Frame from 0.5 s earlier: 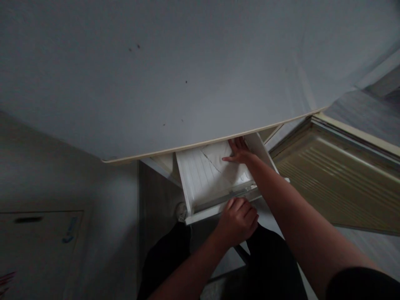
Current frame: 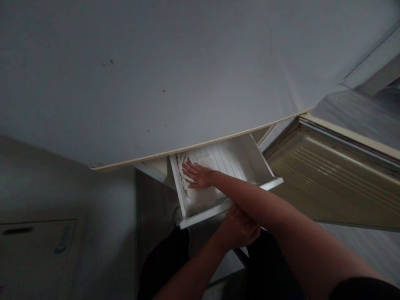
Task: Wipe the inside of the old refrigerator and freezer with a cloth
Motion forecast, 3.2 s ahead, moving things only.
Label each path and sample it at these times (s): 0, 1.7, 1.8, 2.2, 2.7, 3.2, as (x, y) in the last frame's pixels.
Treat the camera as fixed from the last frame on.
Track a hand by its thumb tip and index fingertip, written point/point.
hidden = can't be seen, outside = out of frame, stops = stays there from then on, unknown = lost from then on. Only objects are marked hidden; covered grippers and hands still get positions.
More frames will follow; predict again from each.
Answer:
white cloth: (198, 177) (210, 176) (197, 176) (211, 177) (223, 174) (198, 188)
left hand: (259, 226)/(261, 220) (266, 243)/(258, 238) (265, 243)/(264, 233) (262, 237)/(255, 233) (252, 220)/(246, 224) (249, 217)/(244, 221)
right hand: (190, 187)/(182, 172) (211, 193)/(205, 158) (196, 202)/(185, 168) (216, 197)/(198, 170) (229, 195)/(214, 167) (213, 202)/(189, 188)

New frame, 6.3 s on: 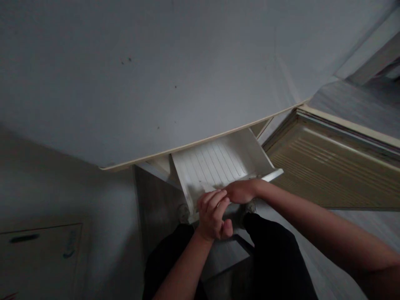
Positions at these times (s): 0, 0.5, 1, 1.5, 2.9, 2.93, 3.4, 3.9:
white cloth: hidden (234, 179) (253, 153) (244, 153) (259, 171) (259, 172) (243, 191) hidden
left hand: (230, 221)/(231, 203) (230, 215)/(233, 199) (231, 212)/(234, 199) (233, 211)/(235, 199) (229, 206)/(231, 199) (228, 206)/(231, 199) (192, 212)/(200, 205) (247, 243)/(256, 240)

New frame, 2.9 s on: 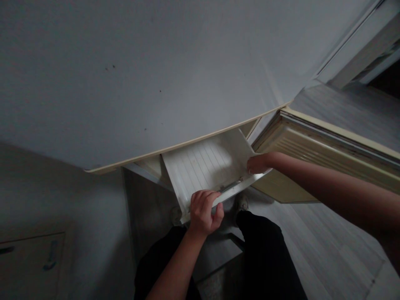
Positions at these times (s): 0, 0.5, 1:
white cloth: (249, 171) (234, 189) hidden
left hand: (219, 205)/(221, 197) (183, 212)/(190, 204) (236, 238)/(245, 235)
right hand: (253, 171)/(253, 176) (237, 208)/(229, 196) unknown

